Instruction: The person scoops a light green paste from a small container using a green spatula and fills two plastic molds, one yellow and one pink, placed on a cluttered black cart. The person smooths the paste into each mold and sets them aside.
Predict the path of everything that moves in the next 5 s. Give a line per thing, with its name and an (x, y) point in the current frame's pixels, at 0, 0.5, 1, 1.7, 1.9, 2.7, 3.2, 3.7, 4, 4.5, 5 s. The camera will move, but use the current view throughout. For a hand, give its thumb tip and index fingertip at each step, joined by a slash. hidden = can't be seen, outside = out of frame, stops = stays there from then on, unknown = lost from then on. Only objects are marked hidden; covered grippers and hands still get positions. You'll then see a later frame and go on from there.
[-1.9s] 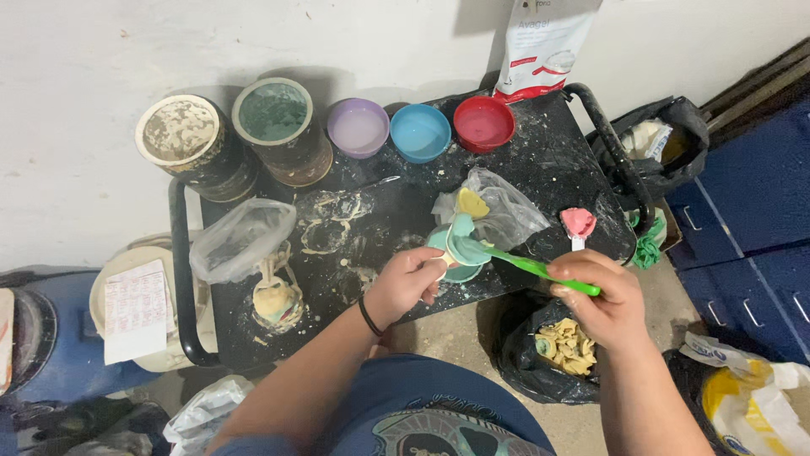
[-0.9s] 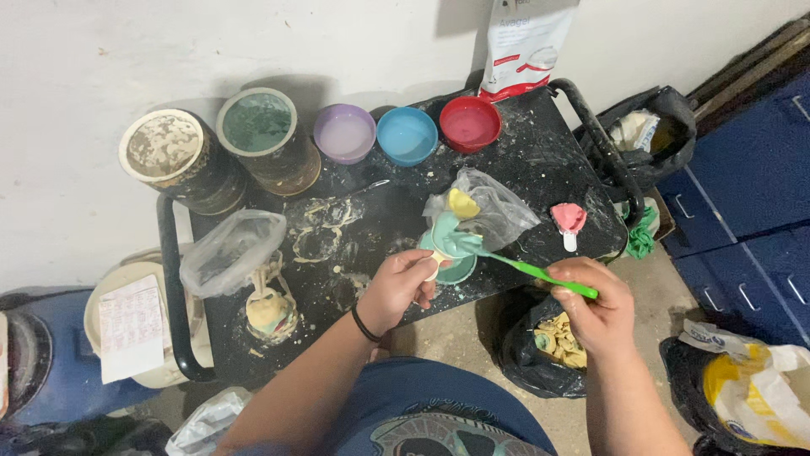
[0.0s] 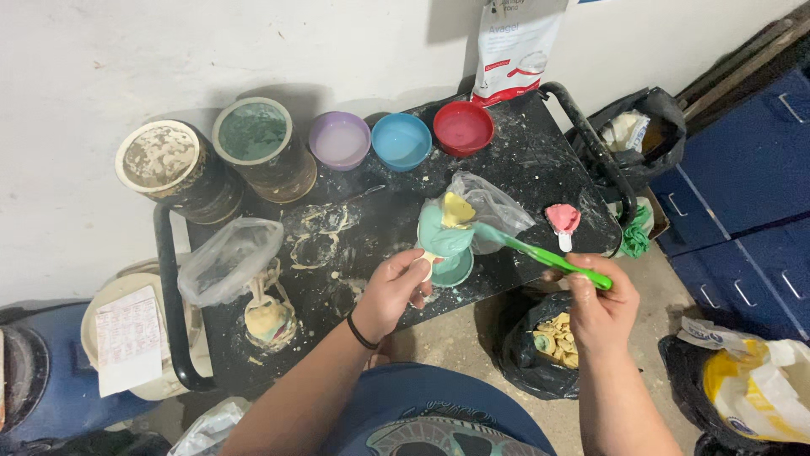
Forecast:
green spatula: (542, 255) (535, 251) (536, 250) (498, 260) (497, 259) (540, 246) (529, 250) (502, 253) (507, 245) (489, 259) (469, 282)
pale yellow dental mold with cream handle: (443, 237) (443, 238) (445, 240) (442, 244) (442, 243) (444, 236) (442, 234) (445, 240) (447, 241) (396, 228) (402, 239)
left hand: (430, 262)/(431, 253) (431, 264)/(440, 260) (433, 266)/(440, 263) (436, 268)/(443, 262) (435, 268)/(442, 264) (433, 265)/(431, 255) (433, 263)/(430, 253) (435, 266)/(435, 257) (435, 269)/(432, 259) (390, 251)/(392, 245) (400, 260)/(398, 255)
right hand: (567, 275)/(572, 263) (556, 266)/(563, 256) (570, 266)/(573, 257) (519, 276)/(520, 264) (520, 273)/(520, 263) (580, 253)/(574, 248) (560, 264)/(564, 257) (518, 267)/(523, 256) (533, 256)/(534, 247) (509, 263)/(507, 256) (494, 284)/(488, 277)

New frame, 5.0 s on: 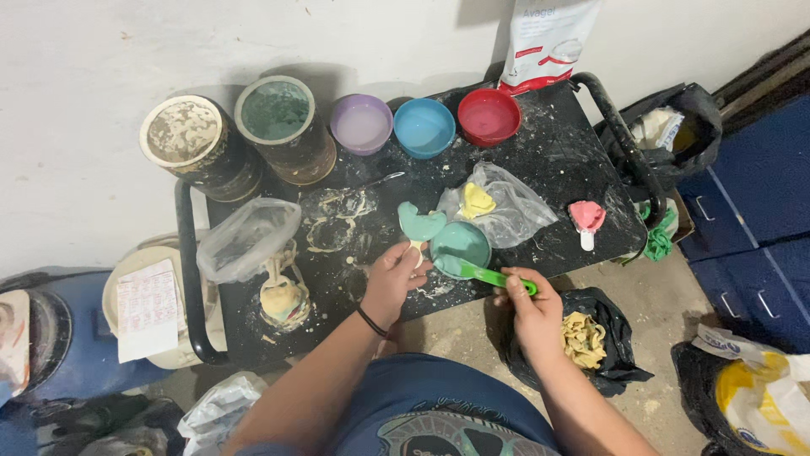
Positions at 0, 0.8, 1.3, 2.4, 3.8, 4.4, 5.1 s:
green spatula: (486, 275) (531, 250) (549, 247) (554, 235) (568, 253) (494, 263) (491, 264)
pale yellow dental mold with cream handle: (420, 227) (462, 237) (465, 245) (471, 244) (466, 238) (439, 200) (498, 175)
left hand: (418, 248)/(415, 243) (446, 264)/(444, 254) (459, 269)/(459, 256) (466, 271)/(463, 256) (454, 263)/(454, 251) (426, 230)/(432, 223) (490, 201)/(484, 186)
right hand: (512, 278)/(507, 271) (564, 258)/(561, 252) (575, 259)/(572, 249) (593, 250)/(594, 240) (605, 269)/(606, 260) (513, 268)/(513, 264) (580, 190)/(554, 195)

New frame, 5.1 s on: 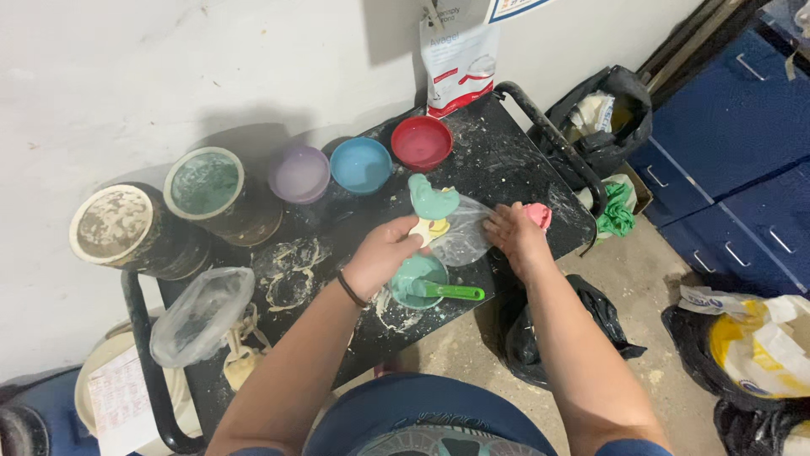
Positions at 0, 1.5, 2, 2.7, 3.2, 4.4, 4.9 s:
pale yellow dental mold with cream handle: (432, 205) (486, 229) stops
pink dental mold with white handle: (538, 217) (538, 217) (538, 217) (535, 218) (555, 246) (492, 325) (365, 315)
left hand: (430, 233)/(424, 216) (443, 305)/(441, 286) (424, 331)/(434, 321) (429, 338)/(438, 326) (448, 358)/(455, 345) (512, 362)/(513, 370) (370, 348)/(385, 346)
right hand: (517, 201)/(498, 207) (495, 251)/(492, 258) (488, 252)/(494, 268) (537, 241)/(553, 243) (561, 271)/(558, 267) (507, 366)/(511, 361) (454, 315)/(474, 283)

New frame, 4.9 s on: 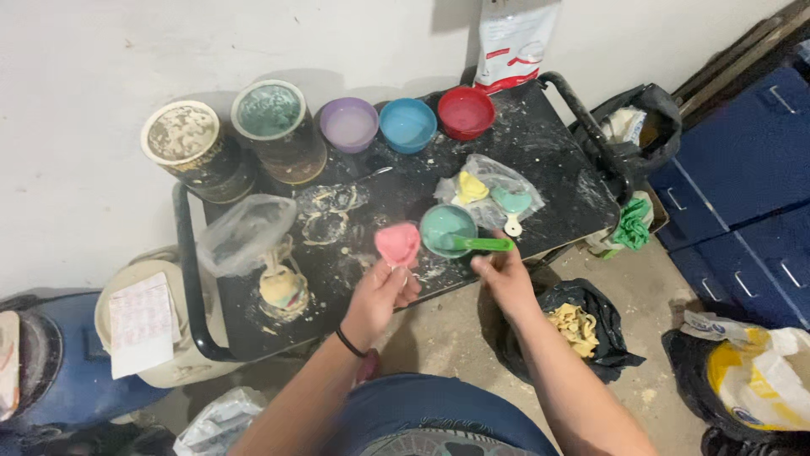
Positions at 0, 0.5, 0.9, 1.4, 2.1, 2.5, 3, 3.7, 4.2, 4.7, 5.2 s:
green spatula: (475, 243) (464, 230) (462, 249) (488, 223) (489, 237) (495, 240) (498, 239) (458, 234) stops
pink dental mold with white handle: (397, 244) (392, 225) (391, 212) (401, 209) (435, 220) (441, 226) (432, 228) (367, 223) (400, 251) (415, 260) (413, 259)
left hand: (401, 269)/(414, 272) (390, 243)/(398, 244) (393, 230)/(401, 226) (398, 228)/(404, 236) (431, 246)/(434, 256) (436, 249)/(437, 259) (428, 251)/(432, 260) (365, 247)/(377, 251) (390, 271)/(396, 283) (407, 280)/(417, 291) (405, 278)/(414, 283)
right hand: (477, 259)/(498, 236) (463, 235)/(460, 226) (472, 245)/(470, 239) (508, 227)/(507, 216) (493, 248)/(495, 237) (504, 250)/(506, 239) (506, 247)/(507, 235) (463, 234)/(465, 229) stops

